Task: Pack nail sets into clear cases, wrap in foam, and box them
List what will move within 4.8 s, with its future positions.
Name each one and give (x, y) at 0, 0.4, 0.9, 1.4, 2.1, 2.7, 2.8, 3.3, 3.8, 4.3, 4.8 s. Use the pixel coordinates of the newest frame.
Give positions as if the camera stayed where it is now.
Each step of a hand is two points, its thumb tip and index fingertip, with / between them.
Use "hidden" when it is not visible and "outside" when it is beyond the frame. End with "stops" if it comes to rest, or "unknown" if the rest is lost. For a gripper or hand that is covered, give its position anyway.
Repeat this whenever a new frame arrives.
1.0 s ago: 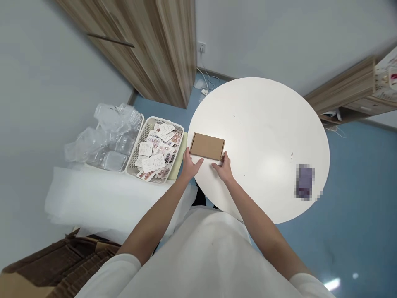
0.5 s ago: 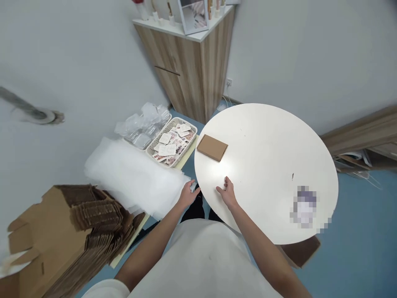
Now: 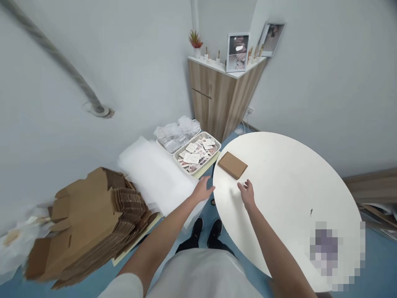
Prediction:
small brown cardboard box: (233, 165) (233, 171) outside outside outside stops
card of press-on nails: hidden hidden hidden hidden hidden hidden hidden hidden (193, 158) (194, 162) (217, 186)
left hand: (215, 188)/(211, 178) (227, 167)/(223, 163) outside/(330, 283) outside (307, 283)/(295, 261) (189, 216)/(189, 207) (185, 212)/(185, 204) (192, 173)/(191, 169) (193, 160)/(190, 162) (189, 164)/(188, 162) (215, 188)/(215, 182)
right hand: (239, 186)/(248, 181) (242, 178)/(246, 174) outside outside (342, 294)/(338, 279) (209, 215)/(207, 207) (205, 208)/(204, 200) (201, 169)/(201, 166) (197, 161)/(197, 155) (200, 165)/(201, 160) (222, 194)/(221, 190)

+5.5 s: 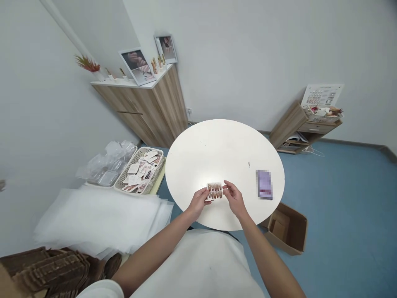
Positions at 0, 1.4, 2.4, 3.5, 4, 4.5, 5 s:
card of press-on nails: (215, 191) (193, 183) (178, 182) (177, 178) (175, 170) stops
left hand: (210, 189)/(214, 191) (187, 183)/(188, 179) (175, 190)/(174, 180) (173, 192)/(176, 183) (171, 183)/(172, 174) (171, 183)/(172, 175) (171, 189)/(169, 180)
right hand: (225, 190)/(224, 181) (195, 190)/(197, 175) (181, 187)/(181, 178) (178, 192)/(178, 183) (174, 185)/(175, 176) (173, 185)/(175, 176) (178, 194)/(177, 182)

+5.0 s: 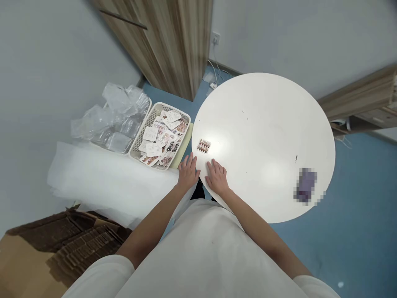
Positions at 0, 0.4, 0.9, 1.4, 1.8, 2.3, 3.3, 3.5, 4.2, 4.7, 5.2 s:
clear plastic hinged case: hidden hidden hidden hidden (116, 144) (120, 148) (239, 202) (257, 204) (274, 197) (271, 194) (273, 197)
left hand: (199, 170)/(197, 158) (197, 196)/(195, 185) (164, 207)/(159, 196) (118, 170)/(120, 166) (102, 152)/(112, 148) (106, 157)/(114, 152) (233, 201)/(230, 191) (252, 200)/(243, 182) (269, 214)/(272, 185) (263, 206)/(270, 182) (267, 210)/(270, 184)
right hand: (208, 177)/(208, 163) (214, 188)/(209, 177) (181, 188)/(173, 177) (136, 160)/(137, 148) (126, 146)/(126, 136) (131, 149)/(131, 140) (252, 212)/(251, 207) (271, 214)/(268, 208) (288, 202)/(284, 192) (285, 200)/(282, 187) (273, 213)/(280, 193)

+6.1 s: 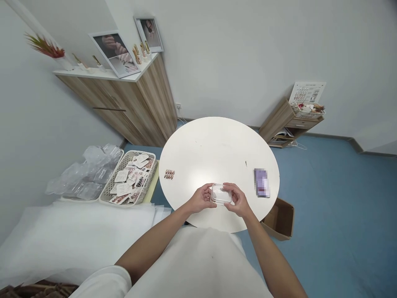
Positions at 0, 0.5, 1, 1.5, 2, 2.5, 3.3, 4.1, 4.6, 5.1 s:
clear plastic hinged case: (221, 195) (220, 196) (223, 196) (217, 192) (218, 195) (218, 193) (219, 186) stops
left hand: (217, 208)/(217, 186) (215, 202)/(215, 192) (215, 210)/(216, 200) (212, 204)/(210, 193) (213, 203)/(211, 197) (214, 206)/(210, 197) (217, 202)/(212, 192) (169, 197)/(172, 188) (167, 183)/(170, 172) (170, 182)/(171, 171)
right hand: (225, 204)/(224, 188) (227, 204)/(225, 189) (231, 184)/(223, 191) (228, 203)/(228, 192) (225, 204)/(227, 198) (222, 207)/(223, 201) (224, 204)/(225, 194) (208, 200)/(206, 191) (175, 183)/(176, 172) (174, 186)/(177, 172)

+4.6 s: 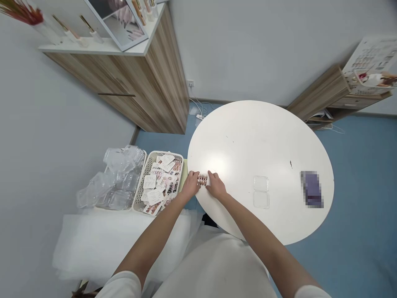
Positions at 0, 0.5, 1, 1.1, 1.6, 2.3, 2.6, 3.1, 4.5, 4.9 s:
card of press-on nails: (202, 180) (205, 181) (253, 199) (263, 203) (264, 202) (264, 199) (264, 201) (268, 210) (274, 231) (275, 220)
clear plastic hinged case: (261, 192) (261, 192) (261, 192) (261, 192) (261, 192) (261, 192) (262, 192) (265, 201) (272, 225) (273, 217)
left hand: (199, 187)/(200, 173) (203, 187)/(203, 174) (247, 206)/(248, 188) (255, 210)/(257, 192) (257, 209)/(258, 193) (257, 208)/(256, 189) (259, 209)/(253, 195) (260, 208)/(253, 201) (256, 218)/(252, 210) (257, 212)/(254, 204)
right hand: (208, 187)/(207, 174) (209, 191)/(210, 175) (254, 207)/(256, 188) (262, 209)/(264, 192) (266, 210)/(265, 193) (265, 208)/(264, 191) (265, 209)/(264, 192) (270, 216)/(269, 199) (289, 220)/(278, 210) (280, 221)/(275, 209)

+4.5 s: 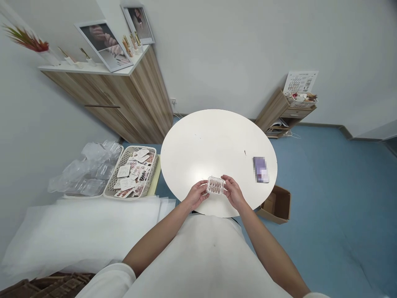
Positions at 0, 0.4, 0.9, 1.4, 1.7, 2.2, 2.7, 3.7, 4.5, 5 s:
card of press-on nails: (215, 187) (217, 182) (215, 180) (191, 177) (178, 174) (170, 165) stops
clear plastic hinged case: (215, 185) (217, 181) (215, 179) (190, 176) (178, 173) (170, 164) stops
left hand: (207, 186)/(207, 182) (209, 181)/(210, 179) (212, 183)/(210, 181) (188, 181)/(184, 176) (178, 180)/(173, 174) (169, 174)/(165, 166) (170, 175)/(164, 166) (166, 230)/(161, 226) (135, 233)/(127, 229) (127, 227)/(127, 225)
right hand: (227, 180)/(224, 178) (224, 185)/(225, 180) (221, 181)/(222, 175) (194, 179)/(197, 173) (178, 175)/(183, 170) (170, 167)/(171, 166) (172, 170)/(177, 162) (177, 213)/(175, 210) (135, 222)/(131, 207) (138, 231)/(127, 226)

